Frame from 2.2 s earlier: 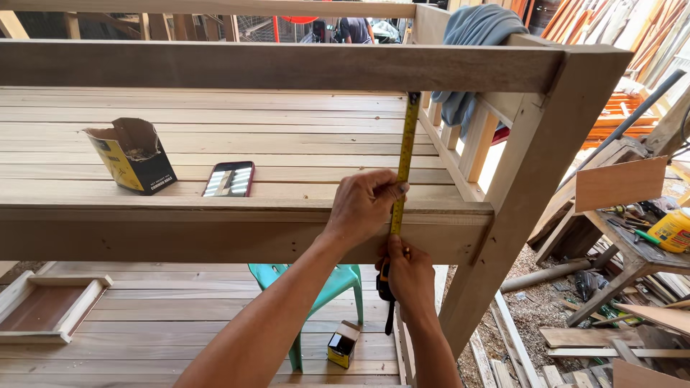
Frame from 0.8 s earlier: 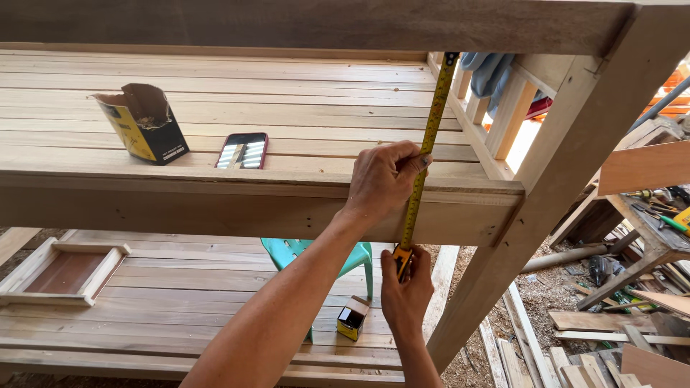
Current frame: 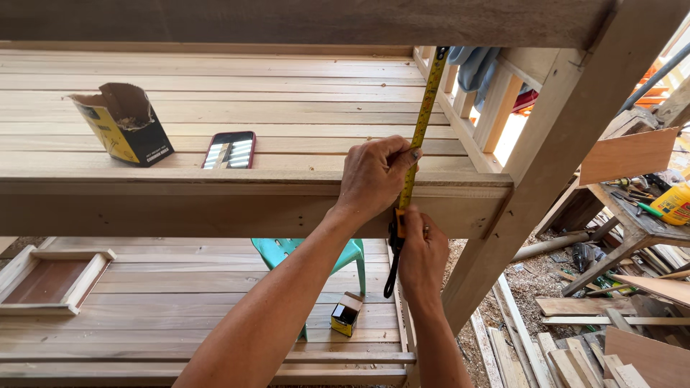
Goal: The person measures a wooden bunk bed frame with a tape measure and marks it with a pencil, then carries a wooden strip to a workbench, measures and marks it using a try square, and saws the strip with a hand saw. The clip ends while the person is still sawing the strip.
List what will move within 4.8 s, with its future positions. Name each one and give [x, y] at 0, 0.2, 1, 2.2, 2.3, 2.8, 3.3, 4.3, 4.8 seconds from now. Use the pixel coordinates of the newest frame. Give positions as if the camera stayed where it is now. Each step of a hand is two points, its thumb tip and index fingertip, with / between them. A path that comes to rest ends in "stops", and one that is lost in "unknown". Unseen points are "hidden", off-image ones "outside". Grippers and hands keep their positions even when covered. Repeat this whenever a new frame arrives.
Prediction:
yellow and black tape measure: [398, 226] [397, 227] [403, 229] [412, 228] [408, 230] [405, 231] [404, 227] stops
right hand: [412, 207]/[398, 221] [422, 217]/[425, 214] [422, 197]/[420, 194] [428, 200]/[430, 204] [428, 202]/[430, 206] [428, 202]/[430, 204] [424, 198]/[427, 202] [421, 195]/[421, 202] [418, 195]/[418, 201]

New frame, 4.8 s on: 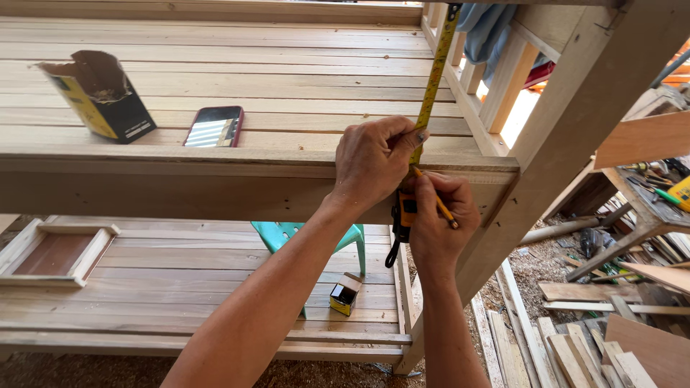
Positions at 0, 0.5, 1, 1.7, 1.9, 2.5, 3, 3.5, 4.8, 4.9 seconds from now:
yellow and black tape measure: [405, 210] [372, 223] [157, 234] outside outside outside outside outside outside outside
yellow-orange pencil: [438, 199] [404, 227] [208, 221] outside outside outside outside outside outside outside
left hand: [427, 130]/[420, 139] [396, 161]/[393, 158] [145, 147]/[149, 151] outside outside outside outside outside outside outside
right hand: [424, 178]/[424, 185] [387, 204]/[406, 195] [191, 219]/[197, 196] outside outside outside outside outside outside outside

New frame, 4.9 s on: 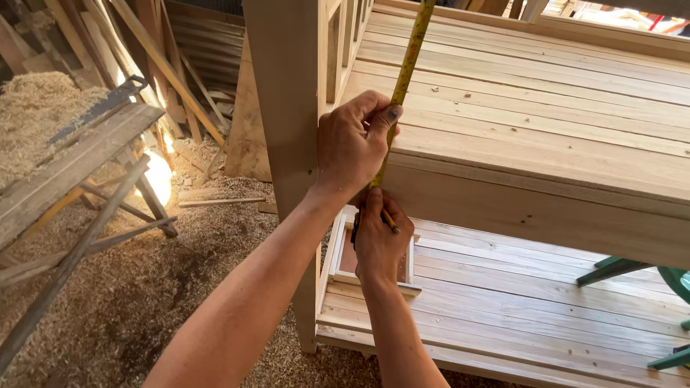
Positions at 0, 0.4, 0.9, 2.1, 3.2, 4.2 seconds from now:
yellow and black tape measure: [360, 220] [366, 211] [373, 227] [396, 230] [399, 221] [390, 231]
yellow-orange pencil: [387, 218] [388, 218] [401, 222] [423, 226] [424, 221] [427, 221]
left hand: [400, 108]/[395, 117] [397, 109]/[391, 122] [414, 112]/[408, 120] [445, 121]/[436, 130] [443, 116]/[439, 125] [433, 117]/[434, 120]
right hand: [377, 189]/[359, 195] [377, 189]/[363, 199] [389, 193]/[373, 203] [412, 197]/[396, 208] [414, 191]/[399, 203] [414, 197]/[408, 199]

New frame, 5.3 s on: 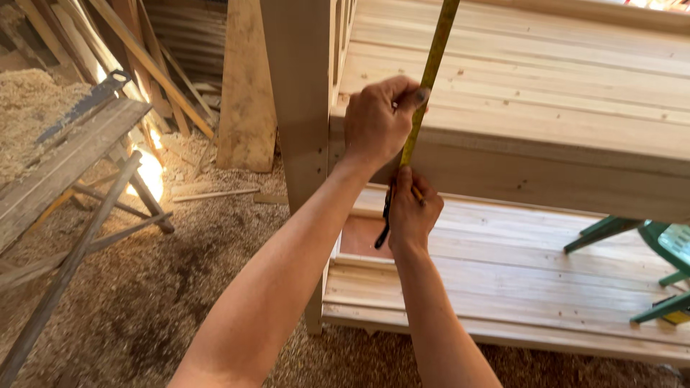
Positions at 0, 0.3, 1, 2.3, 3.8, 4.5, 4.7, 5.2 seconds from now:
yellow and black tape measure: [391, 199] [391, 202] [401, 202] [571, 219] [603, 231] [685, 247] [680, 243] [678, 240]
yellow-orange pencil: [417, 194] [419, 194] [420, 200] [586, 217] [598, 233] [682, 234] [681, 230] [676, 229]
left hand: [426, 91]/[424, 99] [426, 91]/[423, 100] [426, 98]/[419, 110] [635, 120]/[626, 119] [678, 143]/[668, 144] outside outside outside
right hand: [406, 167]/[393, 176] [406, 167]/[393, 175] [409, 175]/[395, 187] [577, 187]/[557, 194] [596, 208]/[576, 214] [674, 209]/[652, 220] [672, 207]/[651, 216] [674, 206]/[650, 214]

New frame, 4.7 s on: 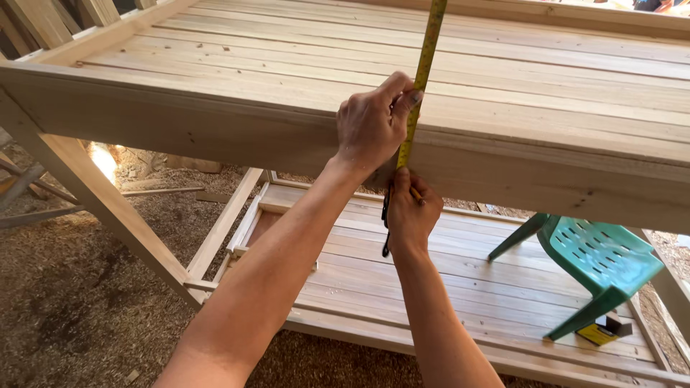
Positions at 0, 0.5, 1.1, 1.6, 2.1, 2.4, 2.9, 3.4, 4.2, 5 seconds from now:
yellow and black tape measure: [390, 202] [388, 198] [388, 196] [449, 220] [577, 235] [562, 219] [562, 225] [562, 225] [560, 215] [674, 274]
yellow-orange pencil: [415, 193] [412, 193] [411, 191] [466, 224] [596, 233] [582, 220] [574, 227] [581, 224] hidden outside
left hand: [422, 90]/[411, 93] [421, 84]/[409, 94] [421, 85]/[412, 92] [508, 115]/[499, 106] [649, 113]/[630, 120] [648, 109]/[628, 110] [635, 125]/[626, 132] [652, 120]/[628, 128] [620, 134]/[603, 137] [668, 268]/[673, 239]
right hand: [402, 169]/[390, 179] [403, 167]/[391, 177] [404, 167]/[390, 178] [459, 195]/[443, 201] [589, 199]/[568, 205] [575, 187]/[550, 195] [567, 196]/[545, 200] [573, 196]/[554, 200] [567, 196]/[545, 208] outside/[670, 255]

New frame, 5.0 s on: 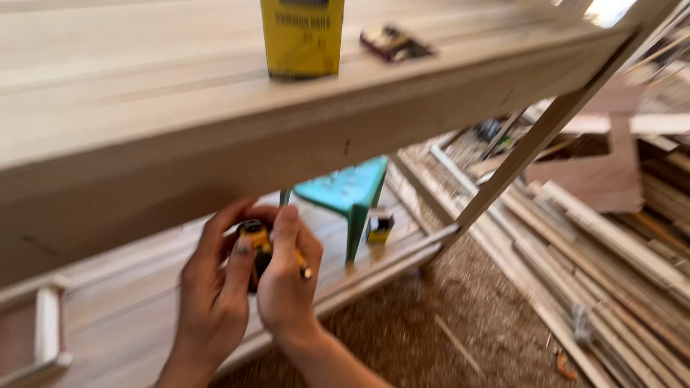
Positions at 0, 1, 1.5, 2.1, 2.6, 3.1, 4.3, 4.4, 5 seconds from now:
yellow and black tape measure: [254, 246] [306, 255] outside hidden hidden hidden hidden hidden hidden
yellow-orange pencil: [301, 262] hidden hidden outside hidden hidden hidden hidden hidden
left hand: [245, 244]/[245, 204] [311, 258]/[304, 211] [42, 367]/[16, 313] unknown
right hand: [293, 212]/[252, 221] [321, 235]/[320, 231] [139, 297]/[142, 284] unknown

